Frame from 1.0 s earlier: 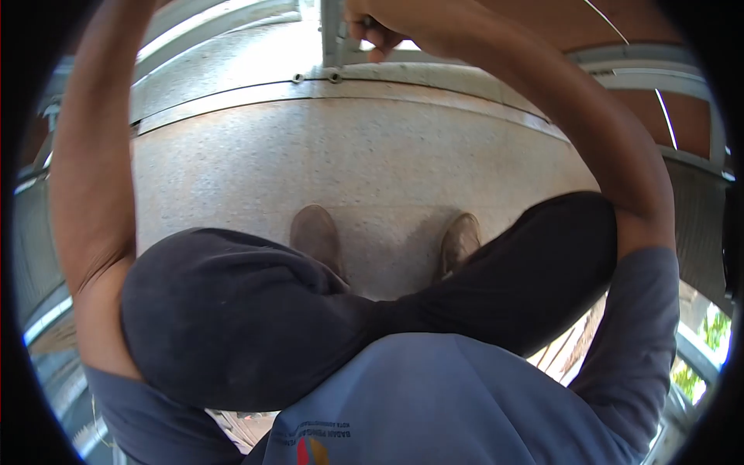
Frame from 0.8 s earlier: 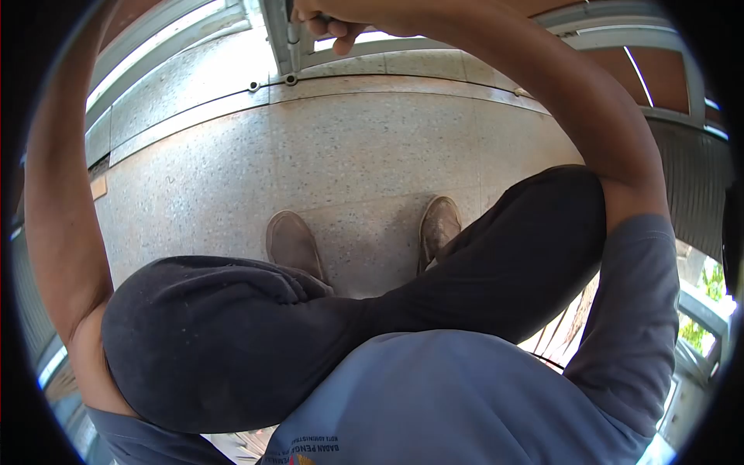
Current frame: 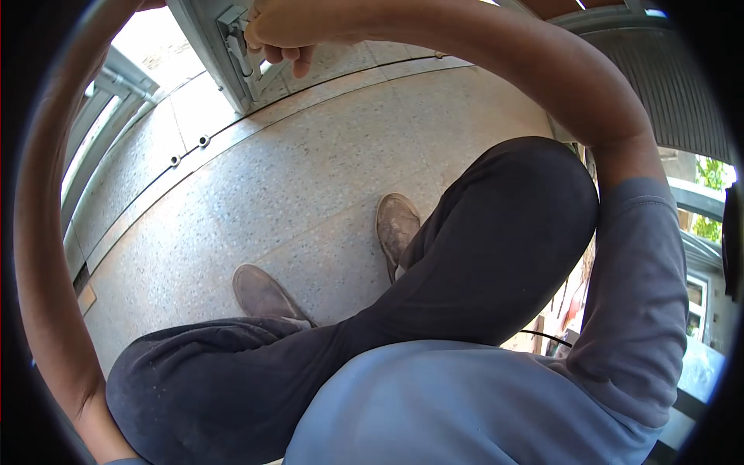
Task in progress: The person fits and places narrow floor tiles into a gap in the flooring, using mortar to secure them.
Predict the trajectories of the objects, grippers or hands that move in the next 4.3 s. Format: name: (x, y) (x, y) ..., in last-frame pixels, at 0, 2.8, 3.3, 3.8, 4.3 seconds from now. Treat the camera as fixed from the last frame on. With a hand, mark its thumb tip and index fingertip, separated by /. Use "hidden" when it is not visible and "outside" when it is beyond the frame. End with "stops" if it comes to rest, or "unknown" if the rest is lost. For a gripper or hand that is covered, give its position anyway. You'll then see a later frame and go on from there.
grey metal gate panel: (221, 56) hidden (535, 51) (529, 48) (527, 47)

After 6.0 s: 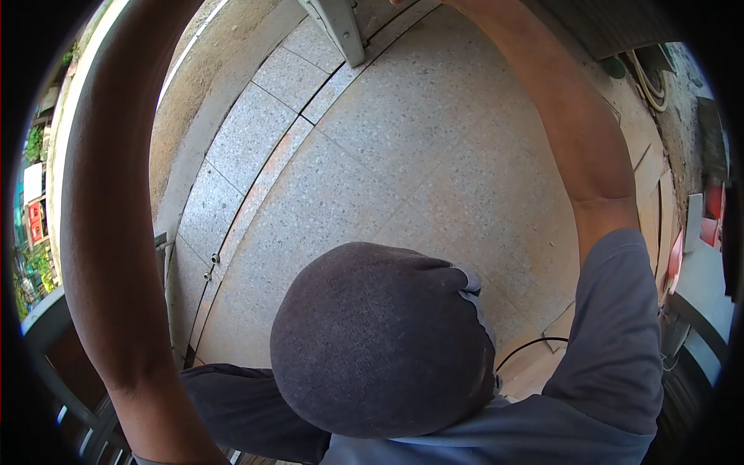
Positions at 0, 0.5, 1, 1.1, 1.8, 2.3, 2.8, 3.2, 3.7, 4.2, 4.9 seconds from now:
grey metal gate panel: hidden hidden (337, 26) (344, 15) (350, 4) outside outside outside outside outside (300, 8)

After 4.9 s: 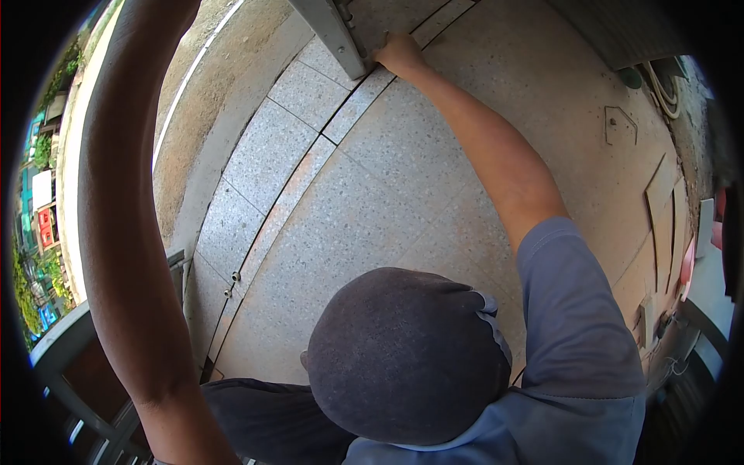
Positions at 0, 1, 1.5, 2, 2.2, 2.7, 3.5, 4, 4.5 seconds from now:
grey metal gate panel: (332, 35) (330, 44) (337, 50) (355, 43) (358, 35) (333, 35) (310, 43) (289, 52) (273, 51)
right hand: (370, 55)/(384, 47) (374, 53)/(388, 56) (389, 47)/(397, 54) (397, 51)/(405, 58) (391, 54)/(400, 58) (371, 56)/(387, 49) (373, 54)/(382, 50) stops

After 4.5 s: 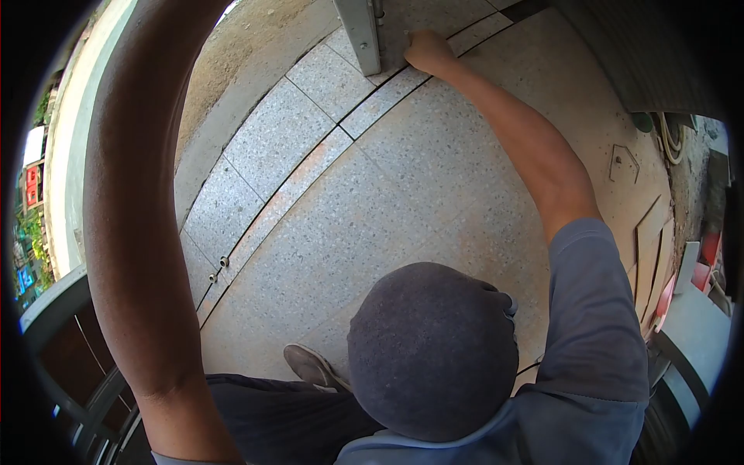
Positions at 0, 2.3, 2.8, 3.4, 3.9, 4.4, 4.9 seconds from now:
grey metal gate panel: (362, 33) (400, 18) (400, 16) (416, 16) (424, 16) (417, 3) outside
right hand: (412, 51)/(410, 47) outside/(471, 15) outside/(471, 5) outside/(511, 7) outside/(459, 10) (468, 4)/(483, 24) (502, 2)/(499, 23)

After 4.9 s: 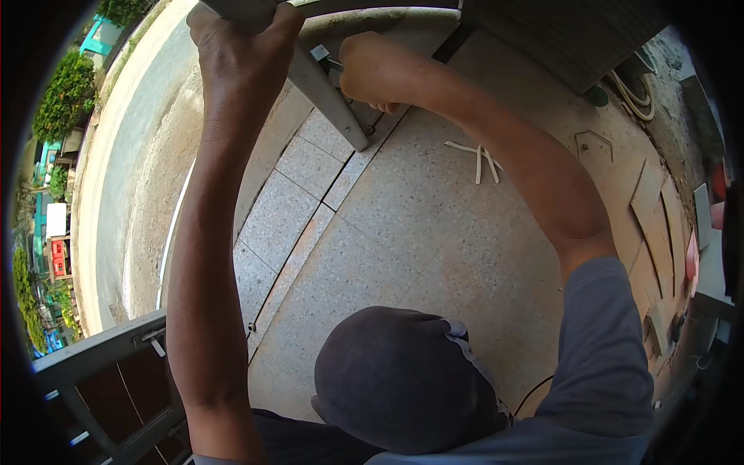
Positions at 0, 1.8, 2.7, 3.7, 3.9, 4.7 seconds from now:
grey metal gate panel: (322, 95) (339, 110) (335, 106) (355, 109) stops
left hand: (282, 1)/outside (306, 3)/(295, 0) (303, 5)/(216, 3) (232, 200)/(226, 177) (247, 191)/(247, 174) (263, 203)/(259, 210)
right hand: (361, 81)/(370, 95) (374, 71)/(361, 64) (386, 81)/(386, 77) (422, 93)/(433, 83) (428, 108)/(436, 103) (423, 87)/(435, 84)

